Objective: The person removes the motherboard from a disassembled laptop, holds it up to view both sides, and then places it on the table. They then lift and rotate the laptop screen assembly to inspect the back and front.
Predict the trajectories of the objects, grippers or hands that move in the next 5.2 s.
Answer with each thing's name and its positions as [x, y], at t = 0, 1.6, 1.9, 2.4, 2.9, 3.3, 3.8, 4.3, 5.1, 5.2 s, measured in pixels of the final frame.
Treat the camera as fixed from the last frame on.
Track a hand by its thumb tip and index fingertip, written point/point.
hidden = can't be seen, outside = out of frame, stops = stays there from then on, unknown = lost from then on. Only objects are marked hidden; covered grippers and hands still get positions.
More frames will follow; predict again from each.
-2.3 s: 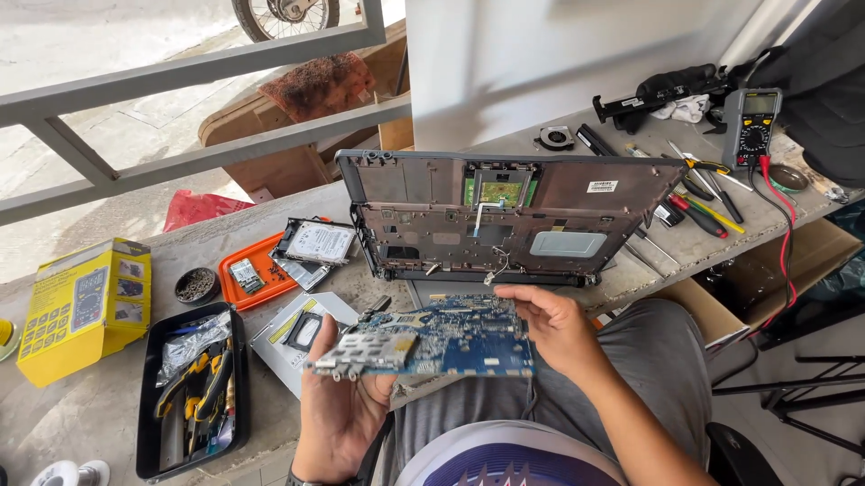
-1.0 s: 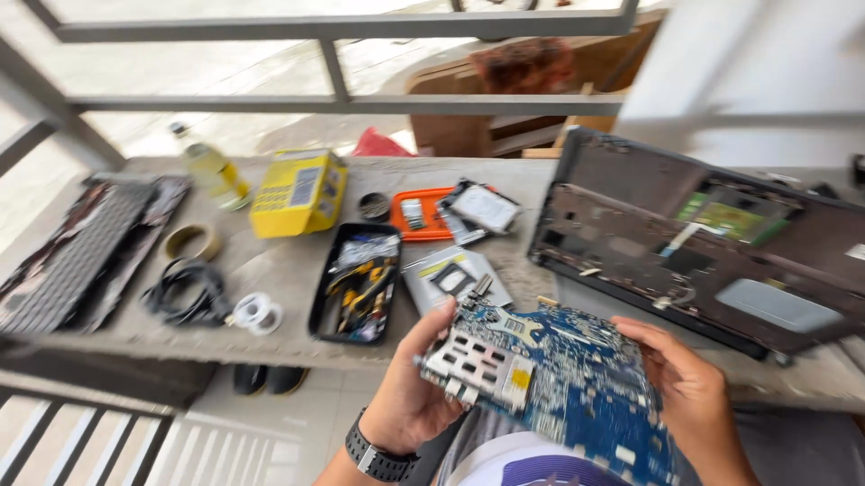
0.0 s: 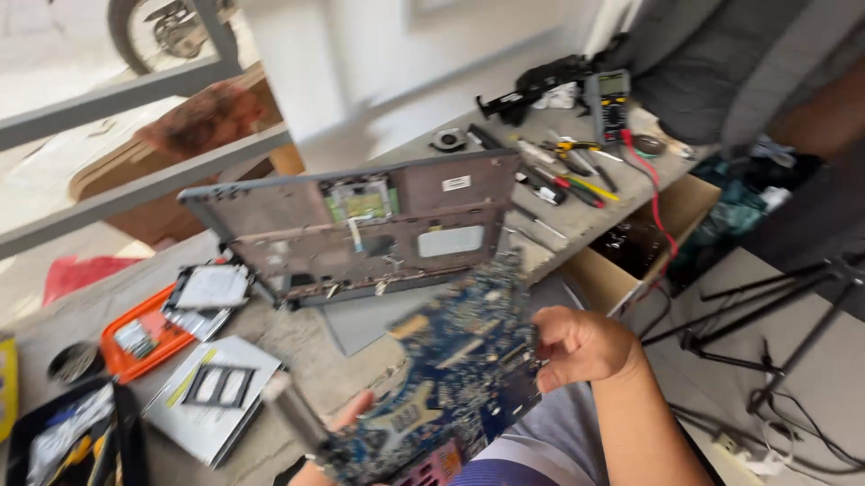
blue laptop motherboard: [435, 378] [513, 156] [510, 152] [478, 189] stops
left hand: outside/[416, 458] [386, 351]/[402, 346] [392, 340]/[400, 331] [381, 346]/[385, 333] [384, 365]/[379, 341] [380, 361]/[377, 339] stops
right hand: [538, 396]/[513, 367] [556, 164]/[570, 158] [552, 165]/[565, 158] [478, 218]/[471, 210] [402, 331]/[395, 305] [427, 318]/[422, 309] stops

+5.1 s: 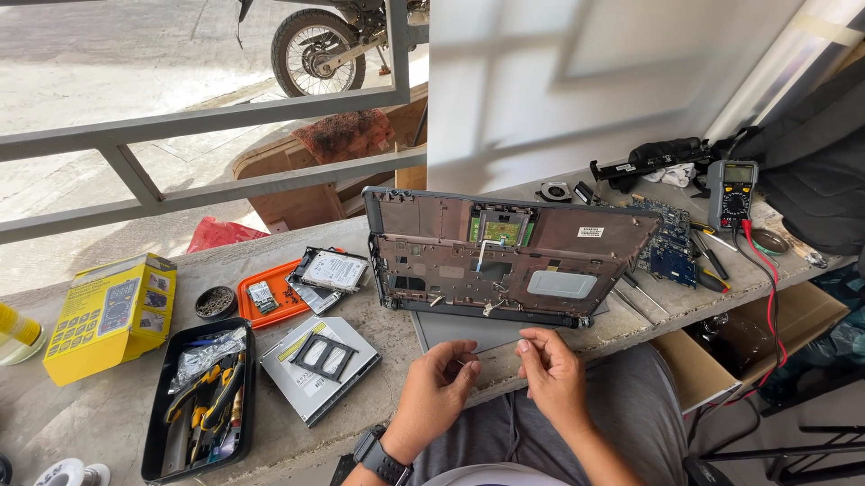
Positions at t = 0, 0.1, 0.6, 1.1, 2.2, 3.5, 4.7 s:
left hand: [475, 364]/[477, 347] [475, 364]/[478, 347] [475, 310]/[474, 274] [487, 293]/[468, 237] [506, 303]/[479, 238] [496, 342]/[493, 308] [456, 361]/[447, 329]
right hand: [524, 345]/[520, 336] [525, 345]/[520, 336] [551, 269]/[544, 261] [528, 219]/[556, 215] [543, 210]/[561, 217] [591, 213]/[572, 205] [577, 218]/[567, 208]

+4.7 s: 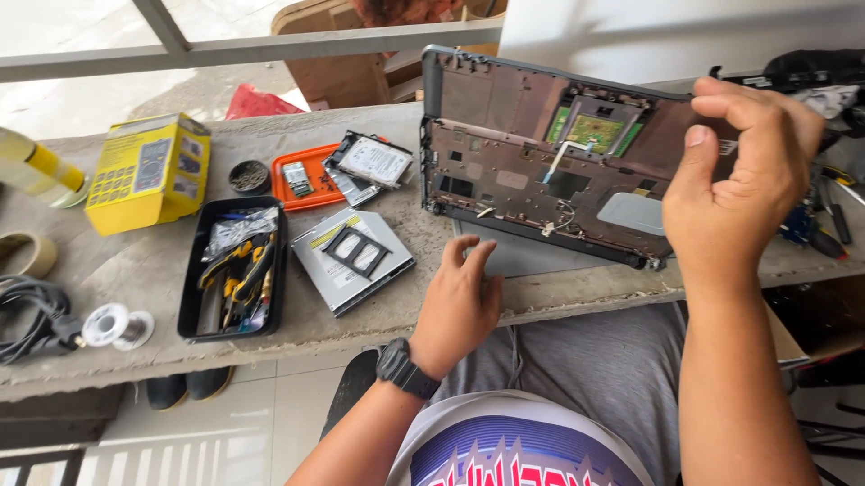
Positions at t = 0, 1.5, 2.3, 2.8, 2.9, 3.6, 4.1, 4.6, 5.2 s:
laptop screen and palmrest assembly: [568, 165] [564, 165] [571, 164] [576, 164] [579, 159] [589, 179] stops
left hand: [496, 280]/[492, 244] [507, 274]/[492, 223] [511, 277]/[494, 225] [513, 280]/[501, 230] [515, 280]/[502, 230] [514, 279]/[502, 231] [515, 279]/[507, 245] [513, 279]/[505, 253] [513, 279]/[504, 254]
right hand: [713, 126]/[704, 109] [694, 130]/[701, 111] [706, 129]/[699, 118] [734, 134]/[706, 107] [747, 132]/[723, 95] [787, 241]/[762, 218] [669, 260]/[667, 245] stops

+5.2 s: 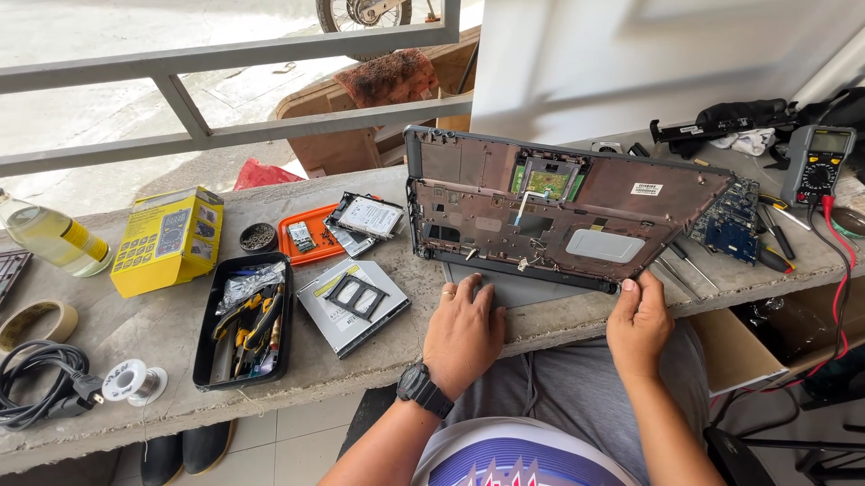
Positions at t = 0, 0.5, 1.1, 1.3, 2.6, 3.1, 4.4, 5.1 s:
laptop screen and palmrest assembly: [547, 216] [547, 216] [547, 216] [547, 216] [547, 216] [547, 216] [561, 206] [560, 236]
left hand: [499, 310]/[490, 288] [498, 310]/[489, 288] [498, 309]/[490, 289] [498, 310]/[489, 288] [503, 310]/[496, 289] [503, 310]/[496, 290] [421, 245]/[423, 239] [429, 294]/[438, 279]
right hand: [634, 284]/[632, 273] [633, 283]/[631, 273] [632, 283]/[631, 273] [632, 283]/[631, 274] [630, 283]/[631, 274] [630, 284]/[631, 274] [639, 264]/[634, 255] [635, 272]/[633, 262]

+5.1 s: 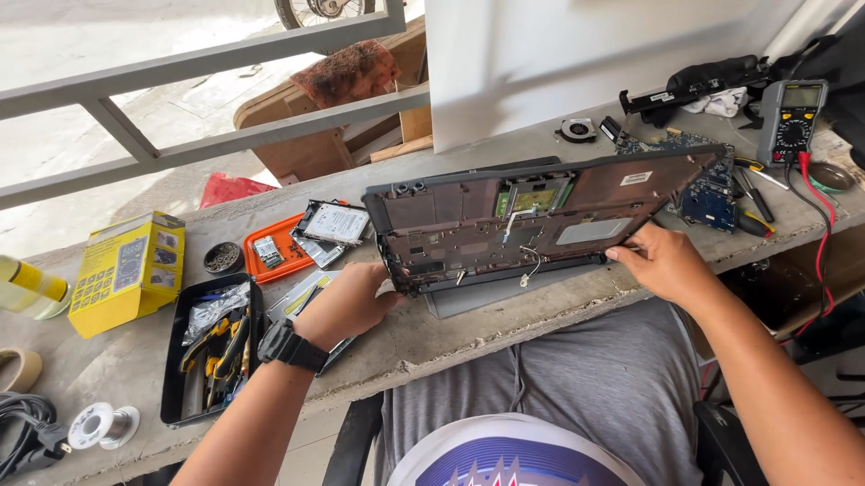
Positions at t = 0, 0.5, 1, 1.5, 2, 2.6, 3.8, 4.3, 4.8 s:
laptop screen and palmrest assembly: [520, 229] [517, 245] [511, 267] [517, 287] [517, 290] [525, 286] [509, 287] [513, 289] [512, 279]
left hand: [399, 299]/[408, 282] [400, 299]/[406, 289] [384, 326]/[400, 291] [390, 344]/[410, 300] [387, 341]/[412, 299] [386, 343]/[410, 301] [394, 372]/[409, 318] [426, 343]/[411, 322] [417, 341]/[379, 304]
right hand: [611, 253]/[608, 242] [612, 257]/[611, 249] [616, 270]/[614, 257] [623, 304]/[612, 280] [620, 307]/[611, 278] [620, 300]/[616, 275] [654, 283]/[625, 280] [622, 258]/[629, 258] [638, 201]/[618, 214]

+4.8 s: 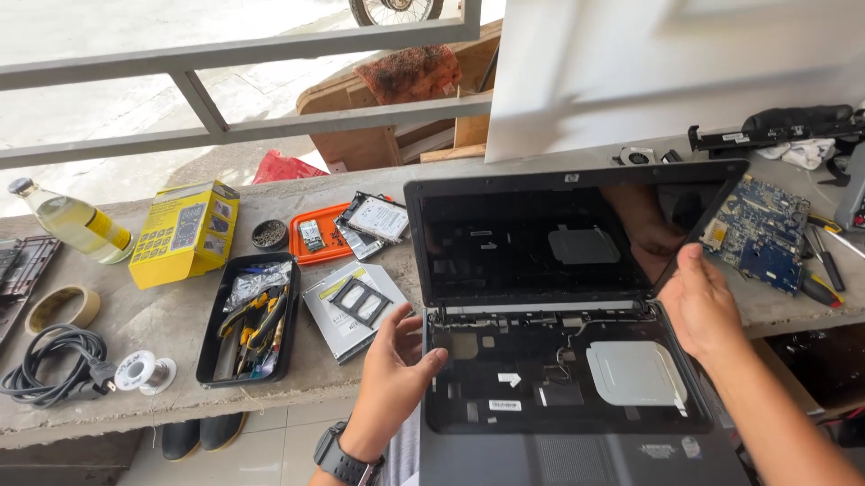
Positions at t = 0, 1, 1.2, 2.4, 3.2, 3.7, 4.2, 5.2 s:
laptop screen and palmrest assembly: [551, 308] [605, 310] [603, 310] [544, 303] [557, 302] [518, 294] [507, 301] [557, 320]
left hand: [443, 348]/[410, 305] [495, 309]/[500, 289] [494, 311]/[499, 295] [409, 259]/[404, 298] [418, 256]/[447, 282] [384, 260]/[391, 302] [373, 276]/[389, 306] [428, 268]/[440, 301]
right hand: [694, 245]/[669, 254] [820, 240]/[748, 242] [809, 238]/[786, 295] [683, 289]/[664, 294] [662, 300]/[656, 269] [612, 287]/[607, 258] [623, 275]/[636, 294] [662, 309]/[668, 310]

